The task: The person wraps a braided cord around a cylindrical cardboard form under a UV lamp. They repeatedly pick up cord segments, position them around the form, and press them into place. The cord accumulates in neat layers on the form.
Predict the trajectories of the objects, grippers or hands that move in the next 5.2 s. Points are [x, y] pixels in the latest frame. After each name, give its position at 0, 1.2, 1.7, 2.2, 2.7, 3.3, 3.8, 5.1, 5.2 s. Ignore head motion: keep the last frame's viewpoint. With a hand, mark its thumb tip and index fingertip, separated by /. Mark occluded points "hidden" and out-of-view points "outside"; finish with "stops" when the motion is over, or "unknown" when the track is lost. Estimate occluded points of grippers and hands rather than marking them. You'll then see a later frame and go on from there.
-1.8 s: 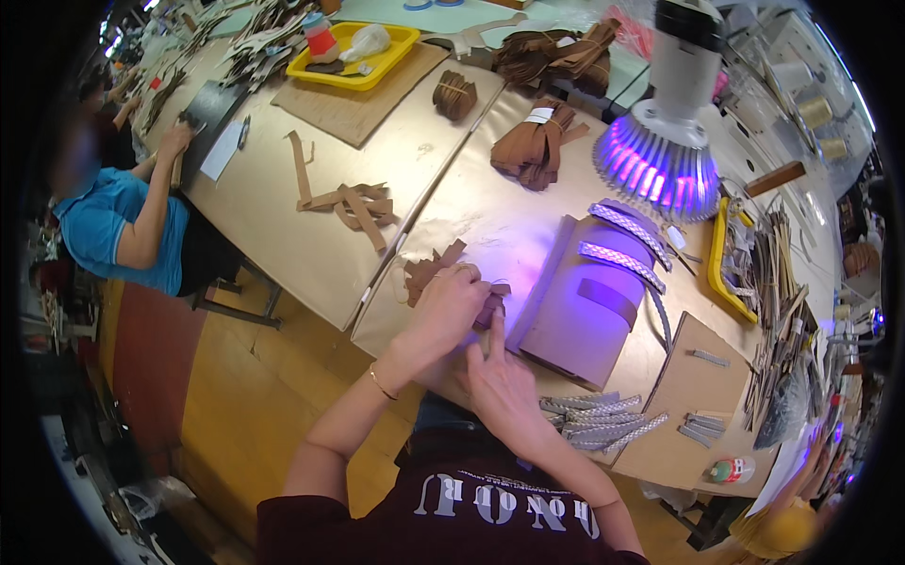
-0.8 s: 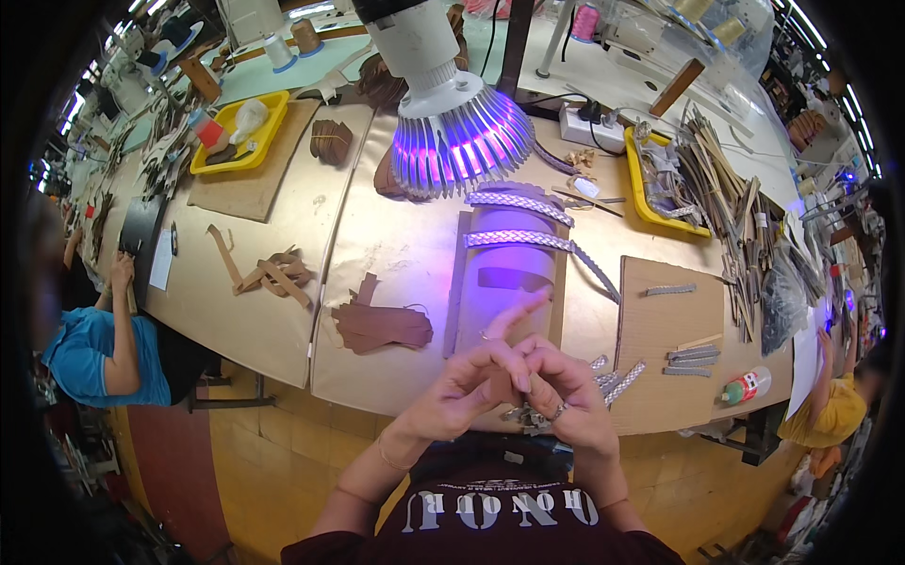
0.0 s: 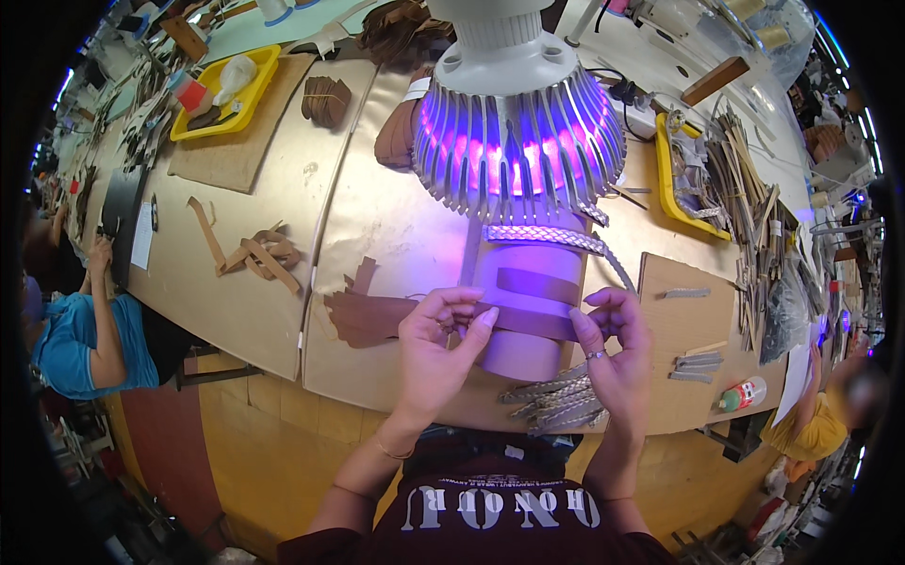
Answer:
silver braided cord: hidden [624, 385] [638, 306] [524, 264] [587, 247] [530, 295] [536, 289] stops
left hand: [489, 314]/[480, 290] [548, 427]/[573, 407] [558, 420]/[562, 393] [491, 323]/[491, 309] [476, 297]/[468, 274] [512, 299]/[507, 273] [504, 296]/[494, 254] [502, 322]/[513, 284] [502, 326]/[518, 287]
right hand: [574, 314]/[586, 300] [640, 373]/[664, 357] [663, 287]/[676, 260] [538, 237]/[540, 214] [594, 269]/[588, 251] [544, 302]/[544, 284] [544, 296]/[552, 266] [528, 280]/[546, 276] [530, 286]/[557, 277]

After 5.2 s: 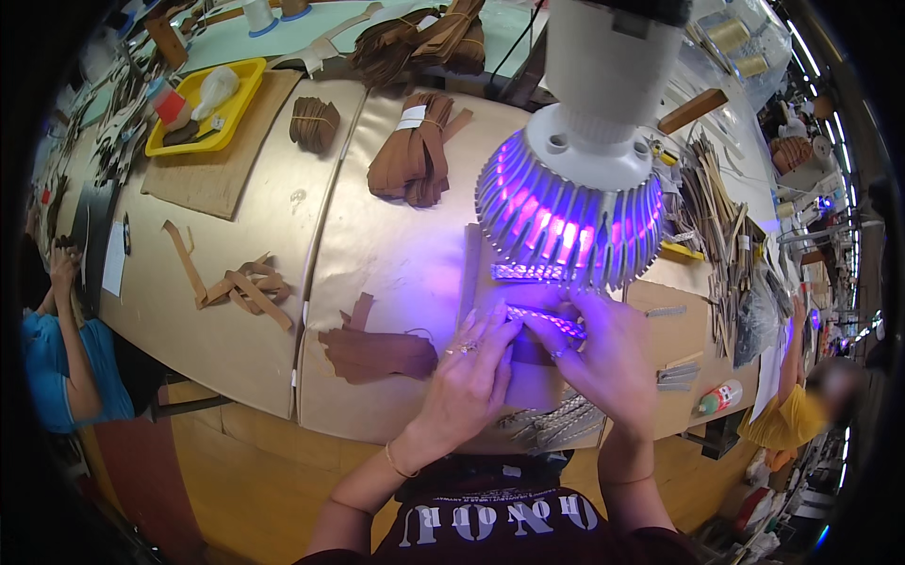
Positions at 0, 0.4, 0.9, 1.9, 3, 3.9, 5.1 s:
brown leather strip: [532, 352] [532, 352] [532, 352] [532, 352] [532, 352] [532, 352] [514, 345]
silver braided cord: [543, 319] [543, 321] [537, 320] [538, 313] [544, 315] [524, 316] [532, 264]
left hand: [503, 356]/[519, 319] [500, 363]/[527, 327] [510, 358]/[518, 326] [535, 377]/[538, 315] [541, 378]/[540, 324] [552, 390]/[540, 324] [465, 345]/[458, 333]
right hand: [536, 320]/[558, 309] [583, 331]/[612, 337] [574, 325]/[595, 339] [563, 312]/[572, 326] [583, 315]/[585, 324] [554, 317]/[556, 325] [552, 355]/[564, 343]

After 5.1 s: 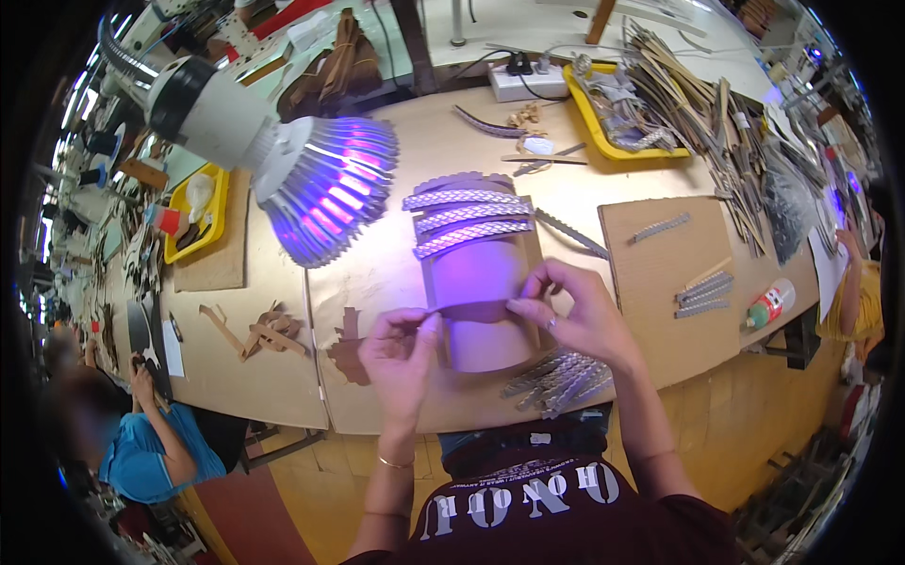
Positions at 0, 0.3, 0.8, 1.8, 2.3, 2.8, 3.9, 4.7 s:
brown leather strip: [474, 309] [475, 274] [475, 274] [475, 274] [475, 274] hidden hidden hidden
silver braided cord: hidden hidden [578, 349] [444, 251] [458, 281] [446, 282] [450, 273] [462, 270]
left hand: [434, 322]/[427, 312] [417, 293]/[400, 274] [547, 416]/[552, 401] [391, 279]/[397, 256] [456, 284]/[453, 273] [445, 293]/[431, 269] [440, 292]/[426, 267] [461, 307]/[447, 279]
right hand: [511, 309]/[527, 293] [550, 269]/[564, 254] [591, 381]/[589, 363] [482, 260]/[484, 252] [490, 280]/[495, 260] [470, 285]/[482, 268] [464, 275]/[469, 266] [459, 278]/[473, 263]

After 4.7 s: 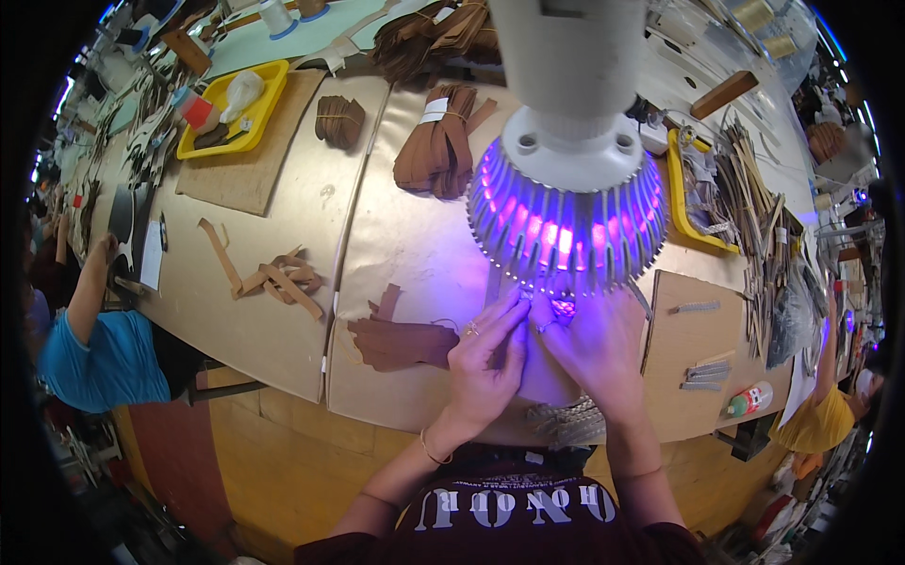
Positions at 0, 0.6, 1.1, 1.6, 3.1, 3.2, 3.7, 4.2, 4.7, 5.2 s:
brown leather strip: hidden hidden hidden hidden hidden hidden hidden [374, 335] [557, 333] [566, 314]
silver braided cord: [557, 304] [569, 309] [563, 308] [549, 309] [577, 251] stops
left hand: [518, 329]/[516, 297] [515, 341]/[516, 305] [502, 341]/[510, 306] [492, 341]/[502, 302] [446, 346]/[449, 327] [429, 340]/[425, 324] [444, 355]/[436, 343] [326, 333]/[346, 319] [535, 368]/[542, 322] [541, 370]/[531, 309]
right hand: [539, 306]/[555, 294] [601, 318]/[622, 335] [593, 316]/[606, 332] [581, 318]/[577, 334] [625, 263]/[626, 283] [635, 274]/[636, 297] [532, 402]/[554, 398] [439, 395]/[442, 367] [559, 330]/[547, 315] [601, 305]/[582, 300]

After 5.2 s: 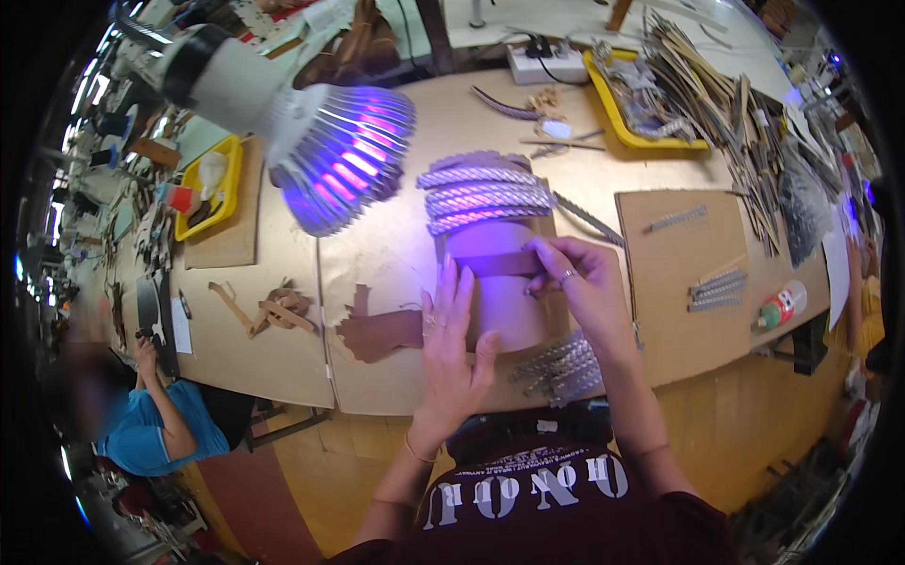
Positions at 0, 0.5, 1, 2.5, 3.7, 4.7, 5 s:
silver braided cord: hidden hidden hidden hidden [568, 340] [680, 243] [619, 316]
left hand: [495, 326]/[465, 269] [461, 347]/[436, 302] [479, 301]/[469, 297] [482, 375]/[482, 366] [572, 397]/[573, 372] [557, 397]/[559, 380] [549, 388]/[551, 371]
right hand: [540, 245]/[526, 247] [620, 275]/[617, 273] [565, 335]/[567, 326] [584, 354]/[587, 337] [584, 355]/[587, 342] [704, 226]/[676, 231] [622, 320]/[623, 297]

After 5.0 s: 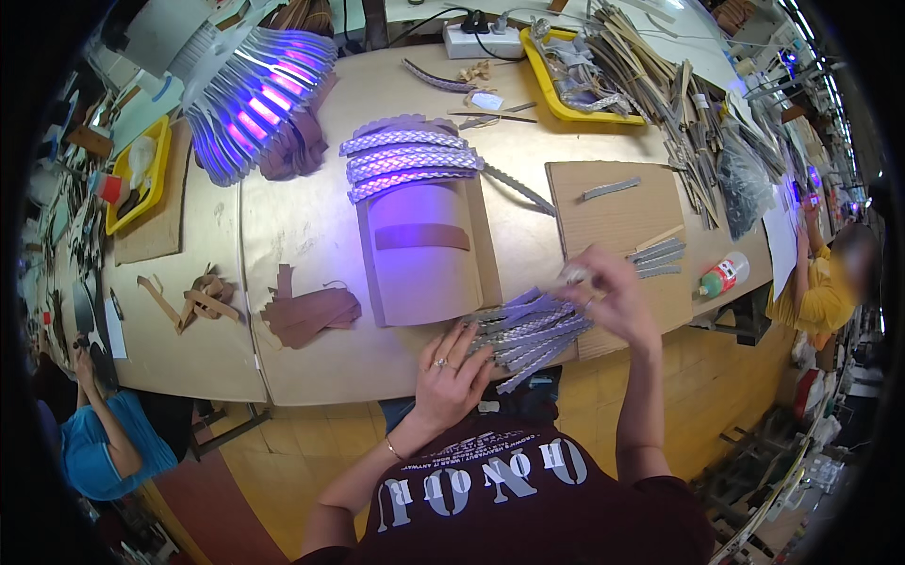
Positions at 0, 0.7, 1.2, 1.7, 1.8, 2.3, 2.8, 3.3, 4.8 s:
handful of silver braided cords: hidden hidden hidden [503, 312] [499, 312] [497, 313] [509, 310] [615, 240] [717, 228]
bundle of silver braided cords: [529, 335] [529, 335] [529, 335] [529, 335] [529, 335] [529, 335] [529, 335] [529, 335] [577, 322]
left hand: [487, 365]/[487, 347] [492, 361]/[487, 341] [494, 359]/[486, 341] [497, 361]/[488, 340] [497, 362]/[488, 340] [500, 362]/[490, 336] [498, 365]/[492, 345] [486, 369]/[478, 343] [565, 303]/[584, 273]
right hand: [559, 290]/[558, 266] [528, 326]/[516, 312] [532, 324]/[517, 312] [528, 327]/[508, 328] [522, 327]/[503, 328] [526, 328]/[511, 326] [539, 329]/[527, 315] [611, 262]/[623, 252] [732, 209]/[725, 193]

